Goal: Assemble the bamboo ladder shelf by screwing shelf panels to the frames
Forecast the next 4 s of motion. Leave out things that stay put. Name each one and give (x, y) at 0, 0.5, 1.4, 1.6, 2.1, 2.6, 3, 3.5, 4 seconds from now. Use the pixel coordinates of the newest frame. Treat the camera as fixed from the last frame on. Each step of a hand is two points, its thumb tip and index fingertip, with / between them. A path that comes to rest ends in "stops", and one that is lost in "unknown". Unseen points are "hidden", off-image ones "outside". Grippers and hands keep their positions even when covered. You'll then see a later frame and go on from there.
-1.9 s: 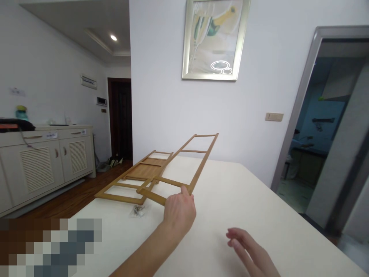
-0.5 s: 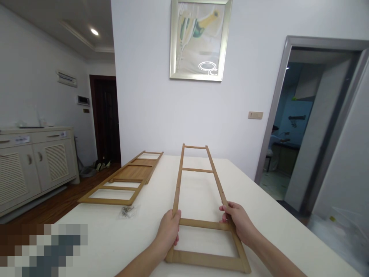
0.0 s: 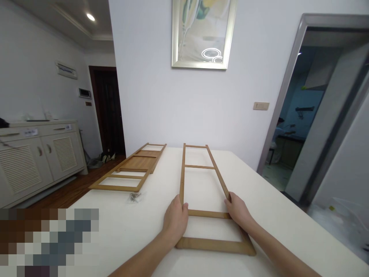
bamboo ladder side frame: (202, 187) (203, 194) stops
left hand: (184, 203)/(183, 199) (182, 207)/(184, 204) (180, 205)/(183, 201) (180, 204)/(183, 200) (179, 205)/(184, 203) (180, 206)/(184, 204) (180, 206)/(183, 204) (167, 189)/(167, 188) (142, 185)/(147, 183)

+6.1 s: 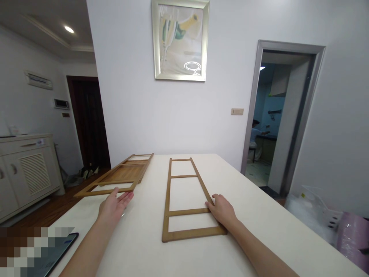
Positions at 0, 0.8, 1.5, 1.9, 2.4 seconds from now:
bamboo ladder side frame: (187, 193) (195, 194) (206, 190) (209, 189) (209, 190)
bamboo ladder side frame: (123, 172) (126, 174) (157, 175) (164, 181) (168, 186)
left hand: (120, 189)/(120, 190) (131, 192)/(132, 187) (161, 200)/(156, 198) (174, 209)/(169, 208) (183, 212)/(183, 214)
right hand: (209, 201)/(212, 199) (220, 200)/(221, 202) (232, 199)/(231, 201) (238, 199)/(234, 199) (240, 200)/(234, 200)

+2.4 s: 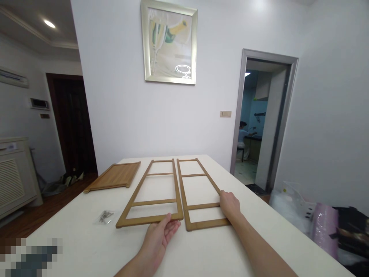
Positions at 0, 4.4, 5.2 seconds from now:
bamboo ladder side frame: (198, 189) (195, 177) (183, 167)
bamboo ladder side frame: (157, 188) (161, 181) (170, 161)
left hand: (172, 213)/(172, 214) (138, 197)/(137, 201) (163, 169)/(169, 168)
right hand: (226, 197)/(222, 197) (222, 187)/(222, 189) (189, 178)/(188, 172)

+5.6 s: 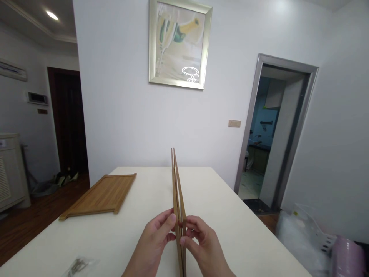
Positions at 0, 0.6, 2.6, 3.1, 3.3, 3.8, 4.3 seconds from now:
bamboo ladder side frame: (180, 202) (178, 201) (203, 212) (201, 212) stops
bamboo ladder side frame: (175, 200) (175, 200) hidden hidden (155, 219) stops
left hand: (177, 212)/(185, 209) (178, 213)/(187, 221) unknown
right hand: (180, 237)/(181, 220) (180, 240)/(178, 227) (243, 245)/(244, 247) (246, 247)/(246, 254) (240, 244)/(243, 249) (192, 271)/(189, 256) (189, 269)/(185, 260)

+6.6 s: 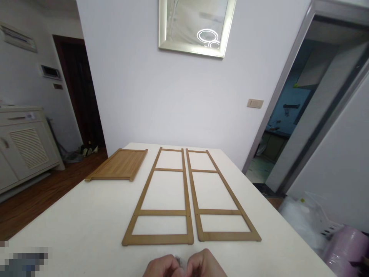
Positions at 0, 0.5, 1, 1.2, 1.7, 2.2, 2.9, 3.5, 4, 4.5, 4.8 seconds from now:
small clear plastic hardware bag: hidden (179, 266) (178, 266) (180, 266) (182, 262) (180, 255) (179, 260) (179, 235) (181, 245) (186, 257) (185, 257)
bunch of screws: hidden hidden (174, 264) (176, 266) (174, 263) (174, 254) (172, 258) (174, 234) (175, 245) (188, 258) (193, 264)

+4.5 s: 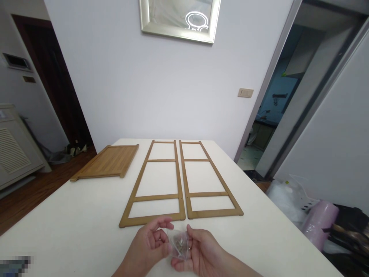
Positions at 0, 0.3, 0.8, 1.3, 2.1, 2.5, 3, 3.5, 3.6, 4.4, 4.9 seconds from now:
small clear plastic hardware bag: (179, 243) (179, 243) (178, 242) (177, 243) (179, 248) (170, 251) (165, 247) (164, 245) (164, 245) (163, 238) (163, 242)
bunch of screws: (182, 244) (186, 249) (189, 247) (189, 251) (192, 254) (191, 259) (191, 247) (194, 253) (194, 255) (198, 242) hidden
silver hex key: (178, 249) (179, 249) (180, 248) (180, 251) (183, 254) (183, 262) (183, 253) (181, 253) (181, 253) (185, 256) (187, 254)
left hand: (172, 244)/(170, 219) (170, 237)/(169, 220) (167, 233)/(167, 221) (169, 233)/(169, 221) (164, 253)/(173, 235) (180, 262)/(174, 251) (177, 253)/(174, 248) (176, 248)/(172, 245) (176, 248)/(172, 245) (171, 239)/(169, 238) (172, 242)/(171, 240)
right hand: (186, 224)/(173, 240) (185, 226)/(176, 241) (185, 223)/(179, 238) (184, 241)/(176, 247) (182, 246)/(183, 252) (179, 248)/(181, 258) (186, 234)/(180, 240) (181, 239)/(185, 247) (181, 247)/(184, 251) (193, 258)/(191, 253) (191, 232)/(191, 234)

